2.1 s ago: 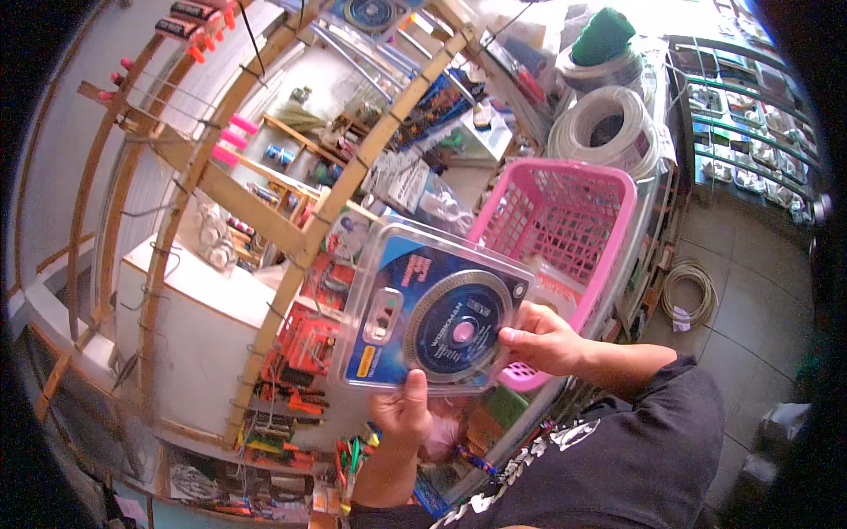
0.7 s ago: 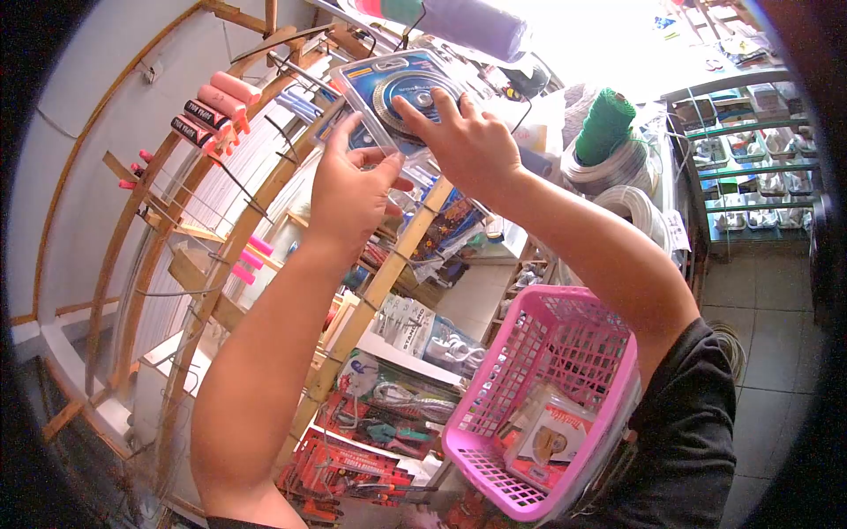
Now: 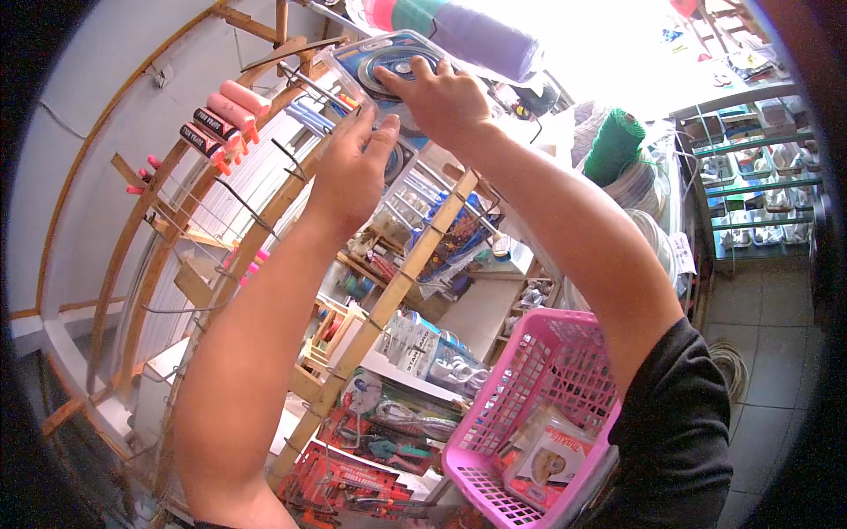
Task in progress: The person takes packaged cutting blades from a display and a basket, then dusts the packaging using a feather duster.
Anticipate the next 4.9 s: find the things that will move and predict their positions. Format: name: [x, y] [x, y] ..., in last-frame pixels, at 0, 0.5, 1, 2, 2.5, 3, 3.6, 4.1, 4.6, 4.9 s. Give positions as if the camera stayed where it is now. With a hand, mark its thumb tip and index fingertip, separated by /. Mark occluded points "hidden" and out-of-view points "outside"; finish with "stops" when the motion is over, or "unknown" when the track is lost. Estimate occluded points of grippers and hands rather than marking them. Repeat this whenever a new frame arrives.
blue cutting blade package: [390, 79] [395, 92] [387, 116] [396, 120] [396, 120] [396, 120] hidden hidden hidden hidden
left hand: [390, 121]/[372, 113] [403, 111]/[402, 118] [399, 241]/[388, 216] [343, 301]/[342, 273] [341, 324]/[355, 295] [380, 429]/[409, 395] [501, 485]/[508, 463] [514, 468]/[512, 462] stops
right hand: [409, 96]/[382, 72] [429, 101]/[392, 81] [431, 136]/[381, 120] [415, 173]/[375, 166] [398, 190]/[377, 181] [431, 300]/[419, 273] [545, 440]/[543, 424] [542, 444]/[546, 426] [545, 443]/[533, 430] [539, 443]/[531, 429]

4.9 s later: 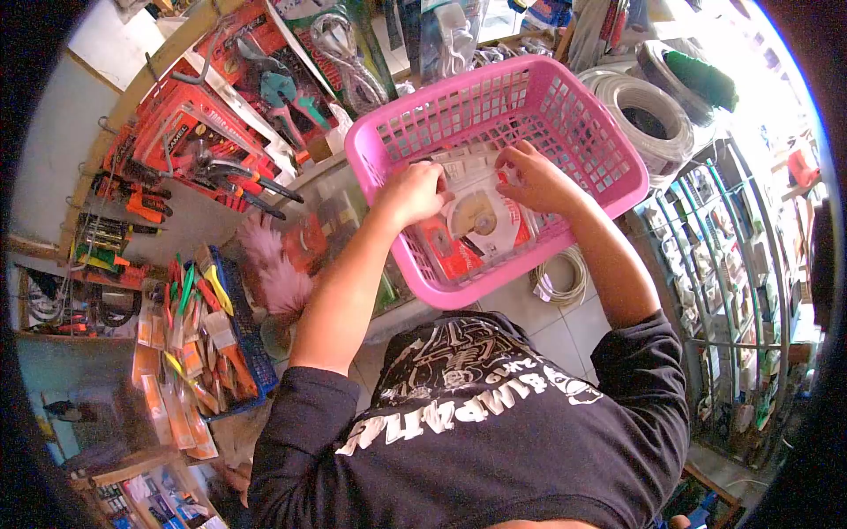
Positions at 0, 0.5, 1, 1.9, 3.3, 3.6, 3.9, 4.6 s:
red and white Makita blade package: [474, 218] [475, 220] [474, 221] [486, 216] [545, 158] [534, 169] [511, 177] [464, 221]
red and white Makita blade package: hidden hidden hidden hidden [537, 163] [526, 174] [500, 182] [442, 223]
left hand: [448, 194]/[438, 185] [450, 193]/[448, 187] [453, 180]/[451, 178] [451, 200]/[465, 185] [516, 128]/[485, 95] [500, 109]/[481, 99] [479, 112]/[472, 103] [442, 172]/[453, 153]
right hand: [502, 188]/[500, 165] [507, 180]/[506, 165] [511, 182]/[506, 165] [522, 173]/[519, 162] [506, 134]/[494, 137] [491, 138]/[476, 138] [473, 162]/[457, 162] [471, 160]/[465, 185]

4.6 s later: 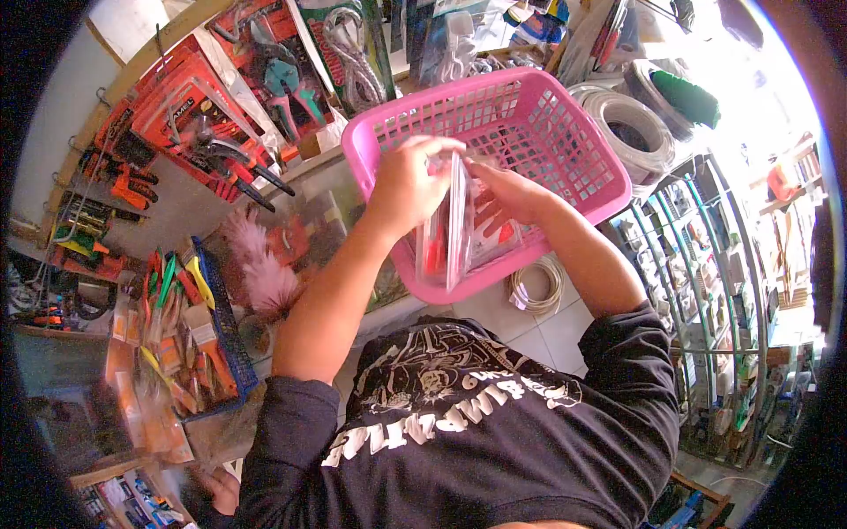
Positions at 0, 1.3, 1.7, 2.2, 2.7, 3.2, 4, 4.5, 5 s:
red and white Makita blade package: [458, 220] [533, 211] [545, 210] [558, 208] [582, 193] [583, 194] [581, 191] [585, 199] [498, 246]
red and white Makita blade package: [438, 220] [443, 203] [437, 205] [440, 202] [467, 192] [472, 161] [466, 220] [453, 216] [453, 216]
left hand: [444, 168]/[455, 151] [422, 157]/[427, 132] [410, 157]/[417, 131] [407, 155]/[412, 132] [440, 155]/[439, 138] [430, 143]/[422, 133] [433, 196]/[428, 183] [460, 184]/[454, 173] [406, 243]/[418, 249]
right hand: [468, 160]/[458, 186] [530, 145]/[532, 153] [551, 141]/[541, 153] [575, 139]/[564, 148] [603, 149]/[594, 150] [604, 157]/[598, 157] [602, 152]/[592, 154] [599, 141]/[596, 151] [468, 146]/[486, 169]

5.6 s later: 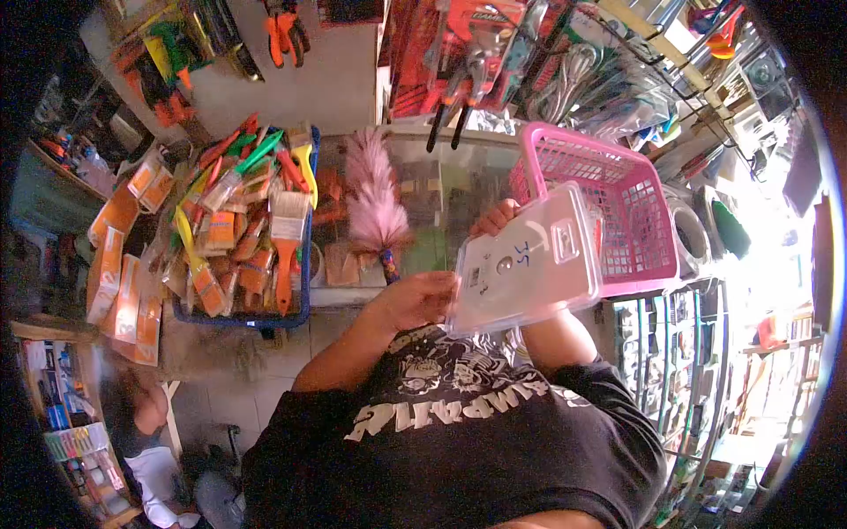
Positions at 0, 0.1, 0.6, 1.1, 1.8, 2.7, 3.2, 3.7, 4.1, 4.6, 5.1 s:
red and white Makita blade package: [523, 262] [508, 266] [393, 239] [372, 240] [378, 235] [395, 238] [389, 239] stops
pink feather duster: [376, 198] [376, 198] [376, 198] [376, 198] [429, 214] [467, 222] [454, 232] [421, 246] [433, 243] [450, 233] [429, 244]
left hand: [451, 276]/[457, 286] [441, 283]/[449, 294] [380, 259]/[379, 236] [342, 255]/[342, 229] [338, 241]/[354, 222] [341, 227]/[378, 215] [343, 223]/[387, 214] [337, 228]/[372, 214] stops
right hand: [523, 212]/[515, 221] [505, 215]/[493, 220] [428, 217]/[414, 220] [422, 281]/[422, 261] [462, 280]/[462, 295] [490, 318]/[484, 322] [472, 319]/[475, 319] [457, 326]/[463, 327] stops

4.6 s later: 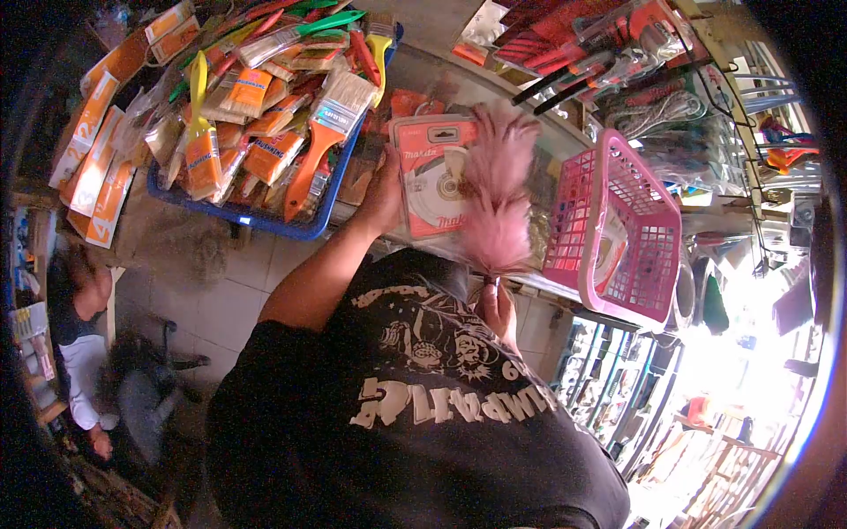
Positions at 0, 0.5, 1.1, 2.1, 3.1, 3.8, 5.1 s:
pink feather duster: [499, 194] [479, 196] [495, 186] [470, 208] [435, 221] [494, 189] [467, 186]
left hand: [388, 145]/[425, 141] [390, 144]/[426, 143] [387, 140]/[425, 138] [407, 149]/[434, 146] [390, 140]/[427, 141] [387, 137]/[432, 136] [427, 164]/[443, 147]

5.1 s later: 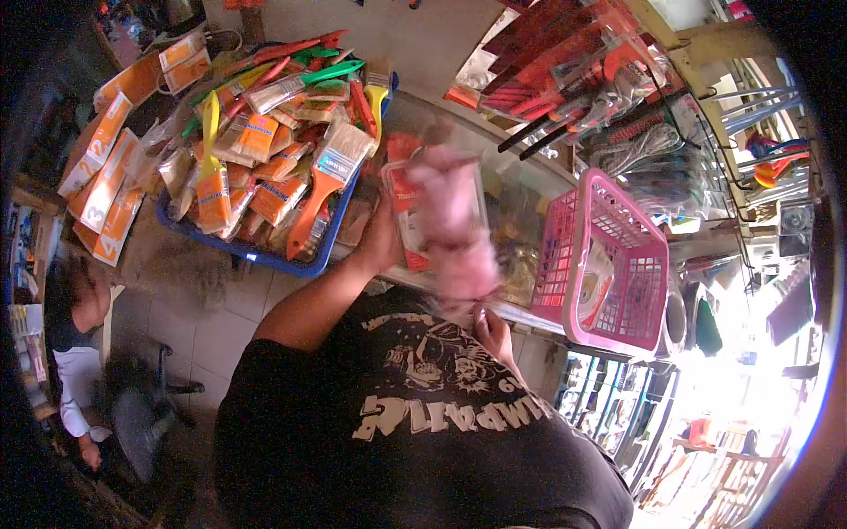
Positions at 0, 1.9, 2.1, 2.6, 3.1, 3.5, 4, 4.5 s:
red and white Makita blade package: [431, 216] [462, 188] [458, 187] [476, 202] [460, 194] [487, 196] [463, 193] [447, 208]
pink feather duster: [454, 231] [433, 233] [422, 240] [455, 239] [495, 193] [426, 246] [471, 222] [464, 208]
left hand: [419, 211]/[434, 193] [373, 179]/[417, 158] [401, 175]/[420, 160] [421, 180]/[453, 168] [407, 171]/[435, 158] [445, 175]/[453, 161] [428, 173]/[441, 162] [403, 178]/[429, 166]
right hand: [475, 315]/[476, 317] [496, 311]/[492, 302] [492, 312]/[486, 303] [504, 316]/[493, 309] [501, 296]/[491, 289] [495, 320]/[490, 308] [495, 315]/[487, 302] [485, 315]/[476, 306]

